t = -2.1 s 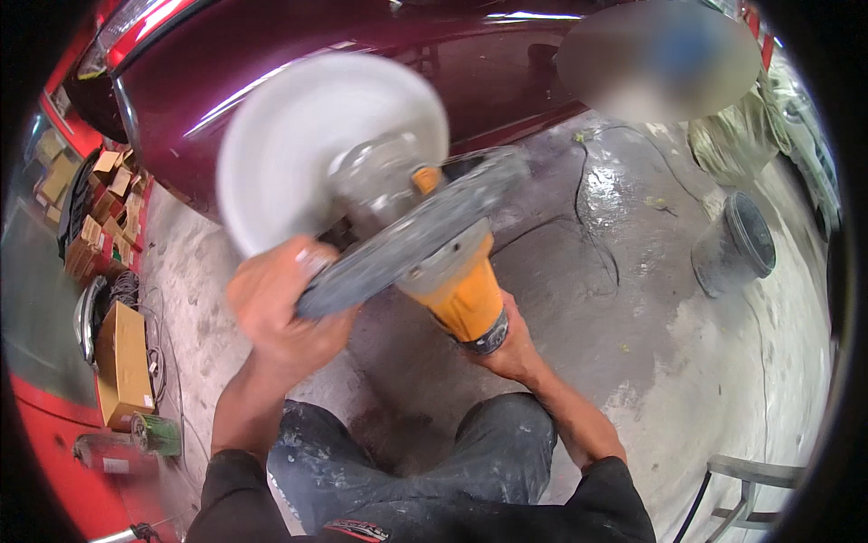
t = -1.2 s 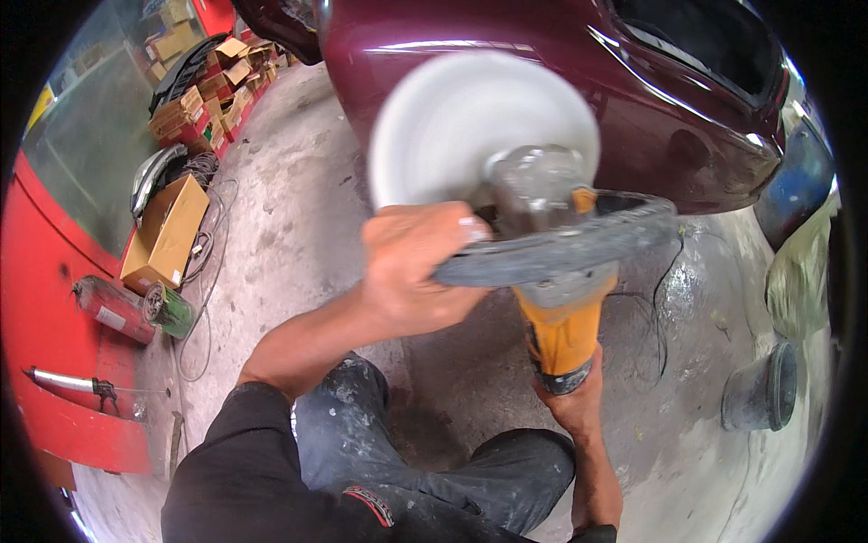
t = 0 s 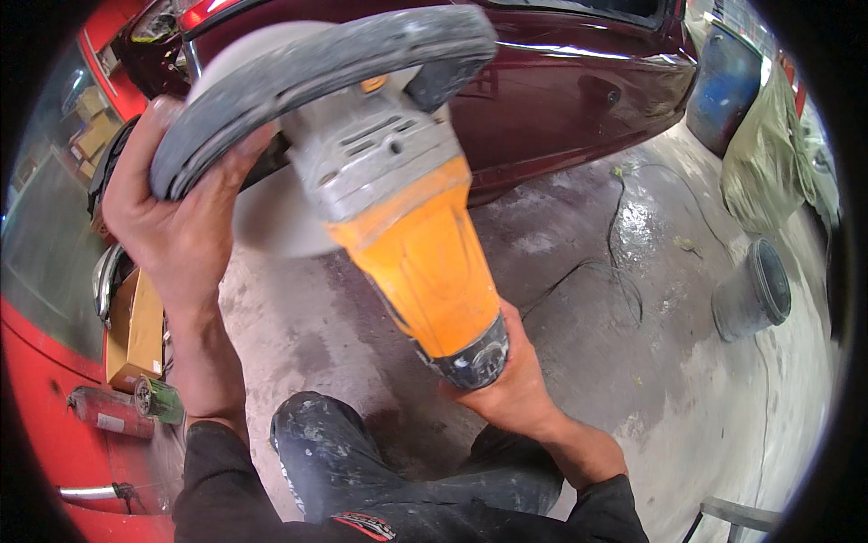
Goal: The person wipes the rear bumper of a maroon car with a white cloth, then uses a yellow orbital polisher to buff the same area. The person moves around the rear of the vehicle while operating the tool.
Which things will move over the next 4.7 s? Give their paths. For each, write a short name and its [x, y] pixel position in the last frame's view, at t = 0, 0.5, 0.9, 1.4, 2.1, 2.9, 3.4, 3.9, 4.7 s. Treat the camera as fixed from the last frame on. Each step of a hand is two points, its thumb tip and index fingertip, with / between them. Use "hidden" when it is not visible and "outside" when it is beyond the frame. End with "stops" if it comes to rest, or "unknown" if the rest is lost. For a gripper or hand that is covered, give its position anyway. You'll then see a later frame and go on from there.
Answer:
yellow orbital polisher: [387, 197] [565, 174] [395, 123] [177, 115] [283, 58] [547, 35] [269, 78] [497, 153] [599, 53]
left hand: [246, 134]/[201, 101] [539, 92]/[504, 64] [279, 66]/[254, 62] [101, 120]/[104, 120] [165, 24]/[163, 30] outside [155, 40]/[150, 38] [368, 43]/[346, 26] outside
right hand: [447, 381]/[484, 286] [547, 367]/[582, 301] [524, 359]/[563, 237] [326, 263]/[340, 124] [444, 296]/[470, 141] [625, 274]/[637, 192] [425, 297]/[447, 155] [519, 364]/[569, 265] [662, 269]/[671, 195]

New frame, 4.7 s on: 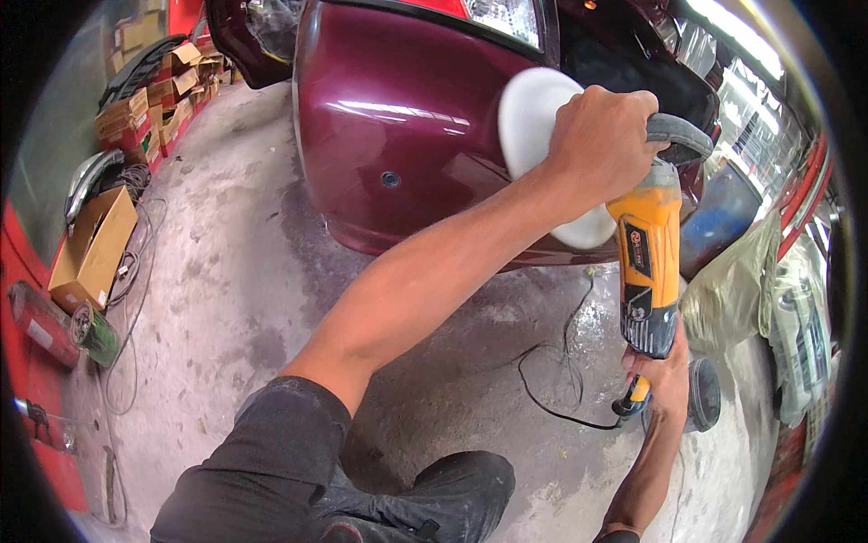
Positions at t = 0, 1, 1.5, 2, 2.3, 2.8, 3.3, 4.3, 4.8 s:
yellow orbital polisher: [646, 206] [634, 188] [379, 134] [522, 252] [579, 291] [491, 304] [562, 330] [522, 351] [513, 356]
left hand: [660, 146]/[638, 130] [647, 116]/[627, 100] [252, 49]/[236, 36] [473, 177]/[454, 145] [582, 265]/[586, 244] [470, 318]/[468, 311] [576, 328]/[574, 315] [525, 357]/[517, 344] [514, 366]/[499, 354]
right hand: [629, 361]/[648, 312] [629, 356]/[651, 304] [444, 343]/[492, 240] [491, 402]/[551, 337] [504, 414]/[555, 368] [473, 404]/[518, 356] [492, 409]/[529, 384] [499, 437]/[532, 406] [502, 443]/[532, 411]

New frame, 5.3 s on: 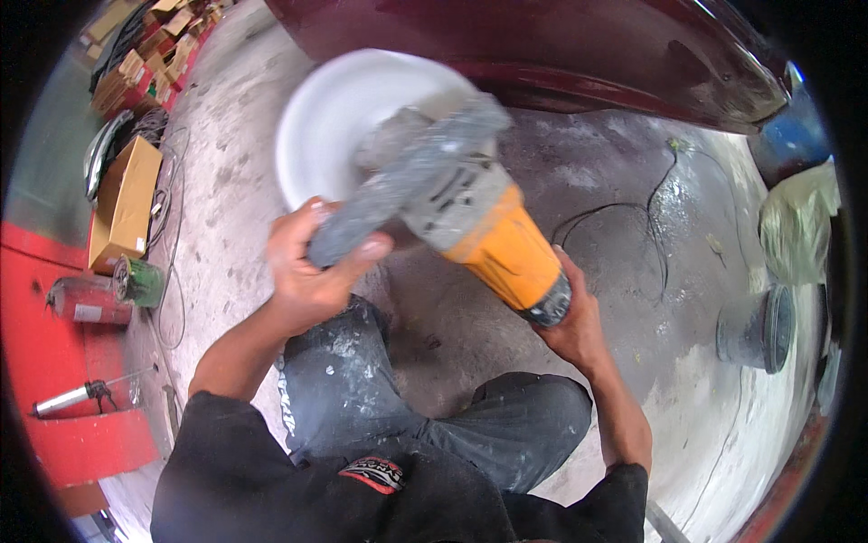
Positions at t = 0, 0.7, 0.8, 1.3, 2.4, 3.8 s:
yellow orbital polisher: [448, 197] [427, 170] [431, 163] [363, 143] [582, 146] [645, 76]
left hand: [385, 247]/[356, 230] [359, 241]/[307, 240] [357, 242]/[305, 240] [279, 218]/[244, 222] [523, 183]/[516, 168] unknown
right hand: [530, 312]/[559, 247] [516, 291]/[559, 225] [517, 289]/[561, 222] [502, 269]/[535, 189] [555, 282]/[616, 241] [577, 308]/[670, 230]

